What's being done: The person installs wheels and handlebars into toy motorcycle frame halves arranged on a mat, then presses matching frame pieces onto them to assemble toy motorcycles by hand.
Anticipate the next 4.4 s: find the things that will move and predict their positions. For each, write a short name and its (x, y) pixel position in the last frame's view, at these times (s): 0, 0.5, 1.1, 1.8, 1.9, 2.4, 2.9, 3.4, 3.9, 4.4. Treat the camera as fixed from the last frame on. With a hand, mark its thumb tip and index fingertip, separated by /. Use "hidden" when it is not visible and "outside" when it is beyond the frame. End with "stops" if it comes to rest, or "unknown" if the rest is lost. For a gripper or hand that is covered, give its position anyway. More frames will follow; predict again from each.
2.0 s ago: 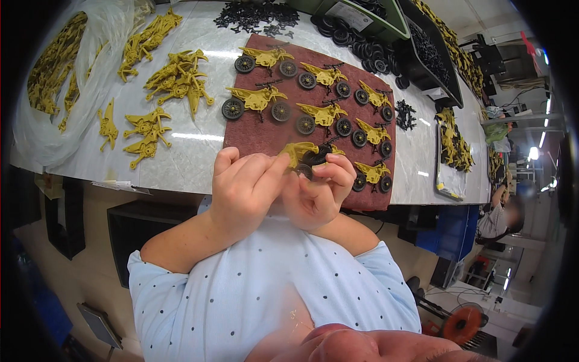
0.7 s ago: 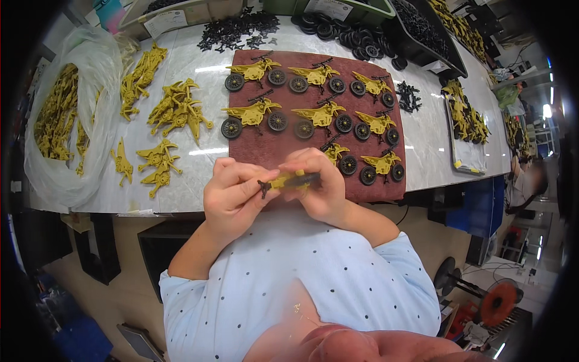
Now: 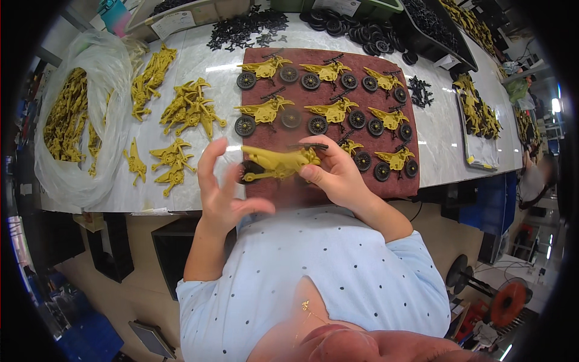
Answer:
yellow toy motorcycle with black wheels: (280, 163) (270, 177) (272, 189) (270, 193) (267, 190) (265, 174) (263, 178) (268, 185) (268, 183) (260, 170)
left hand: (276, 190)/(252, 158) (264, 191)/(256, 170) (266, 212)/(258, 182) (257, 215)/(249, 185) (252, 204)/(245, 177) (246, 181)/(240, 160) (242, 190)/(232, 167) (261, 193)/(253, 175) (259, 193)/(254, 177) (170, 172)/(158, 153)
right hand: (302, 167)/(295, 146) (289, 185)/(281, 160) (283, 164)/(278, 193) (280, 169)/(279, 201) (278, 171)/(280, 205) (291, 152)/(288, 194) (277, 195)/(277, 167) (287, 186)/(275, 167) (290, 180)/(273, 169) (299, 184)/(273, 184)

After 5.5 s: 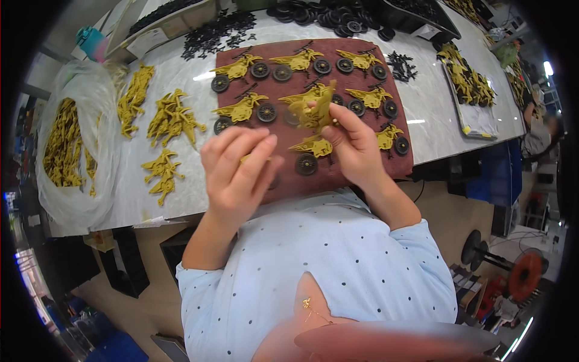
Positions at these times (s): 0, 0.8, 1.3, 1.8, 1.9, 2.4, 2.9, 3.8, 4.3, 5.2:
yellow toy motorcycle with black wheels: (316, 147) (316, 147) (316, 147) (316, 147) (316, 147) (316, 147) (322, 146) (323, 156) (321, 147) (330, 152)
yellow motorcycle frame half: (317, 109) (324, 141) (322, 145) (323, 144) (323, 143) (321, 142) (316, 147) hidden hidden hidden
left hand: (278, 161)/(273, 139) (314, 162)/(314, 137) (314, 161)/(311, 142) (316, 161)/(314, 142) (316, 162)/(314, 142) (315, 157)/(314, 151) (319, 161)/(317, 138) (308, 167)/(313, 143) (305, 173)/(309, 146) (310, 174)/(316, 146)
right hand: (321, 132)/(317, 101) (339, 145)/(329, 121) (339, 146)/(329, 123) (336, 146)/(331, 124) (337, 145)/(332, 123) (336, 149)/(330, 125) (333, 146)/(322, 132) (327, 167)/(325, 141) (328, 174)/(343, 141) (321, 171)/(329, 176)

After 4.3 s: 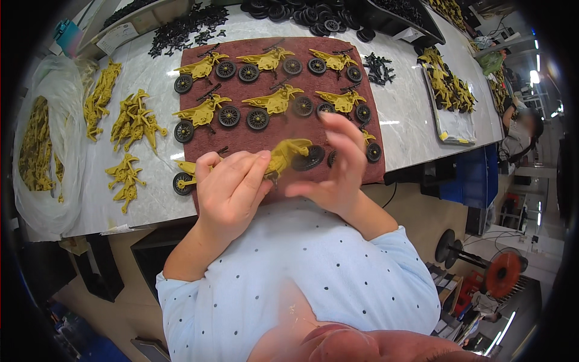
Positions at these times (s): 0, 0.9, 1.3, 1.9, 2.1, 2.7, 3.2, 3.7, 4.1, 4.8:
yellow toy motorcycle with black wheels: (281, 157) (290, 163) (295, 169) (285, 182) (284, 182) (266, 162) (266, 164) (273, 187) (268, 179) (275, 187)
left hand: (265, 184)/(268, 157) (270, 184)/(275, 157) (276, 189)/(278, 164) (274, 194)/(282, 174) (272, 195)/(281, 175) (246, 168)/(238, 140) (256, 173)/(250, 147) (264, 202)/(263, 180) (262, 197)/(253, 174) (267, 199)/(259, 184)
right hand: (289, 187)/(305, 152) (281, 183)/(289, 190) (288, 197)/(325, 164) (288, 188)/(292, 167) (289, 190)/(295, 169) (311, 150)/(310, 106) (277, 174)/(282, 152) (279, 155)/(265, 163) (306, 205)/(271, 156) (284, 199)/(276, 170)

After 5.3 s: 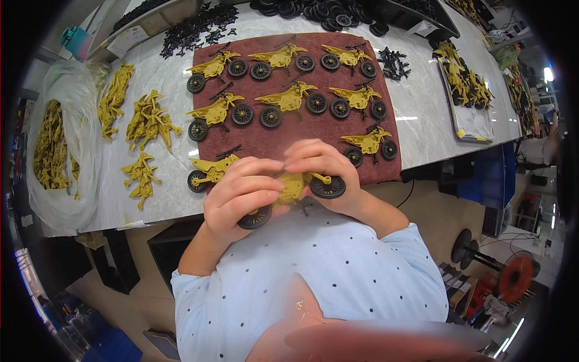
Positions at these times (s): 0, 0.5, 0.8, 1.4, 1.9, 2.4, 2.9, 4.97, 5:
yellow toy motorcycle with black wheels: (289, 187) (275, 161) (276, 159) (278, 178) (283, 185) (282, 182) (270, 178) (280, 174) (278, 174)
left hand: (287, 208)/(277, 191) (278, 189)/(275, 186) (279, 190)/(274, 187) (275, 193)/(262, 179) (278, 216)/(264, 199) (280, 215)/(265, 193) (267, 196)/(248, 167) (267, 187)/(265, 167) (268, 186)/(266, 168)
right hand: (297, 200)/(291, 166) (298, 186)/(307, 172) (296, 185)/(301, 178) (297, 209)/(303, 153) (296, 207)/(306, 177) (296, 209)/(307, 179) (291, 202)/(290, 166) (298, 186)/(302, 182) (297, 185)/(301, 180)

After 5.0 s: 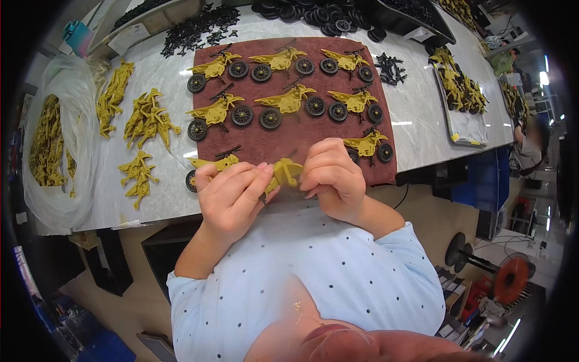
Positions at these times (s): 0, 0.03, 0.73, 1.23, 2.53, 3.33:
yellow toy motorcycle with black wheels: (281, 176) (279, 175) (279, 167) (273, 166) (277, 163) (277, 163)
yellow motorcycle frame half: (137, 167) (137, 167) (137, 167) (138, 165) (370, 143) (367, 141)
left hand: (267, 189)/(266, 169) (267, 188)/(267, 169) (272, 183)/(277, 144) (134, 179)/(129, 161) (357, 161)/(364, 142) (355, 157)/(358, 138)
right hand: (298, 188)/(303, 183) (297, 187)/(302, 182) (298, 185)/(291, 169) (300, 167)/(298, 159) (371, 151)/(377, 131) (374, 165)/(376, 138)

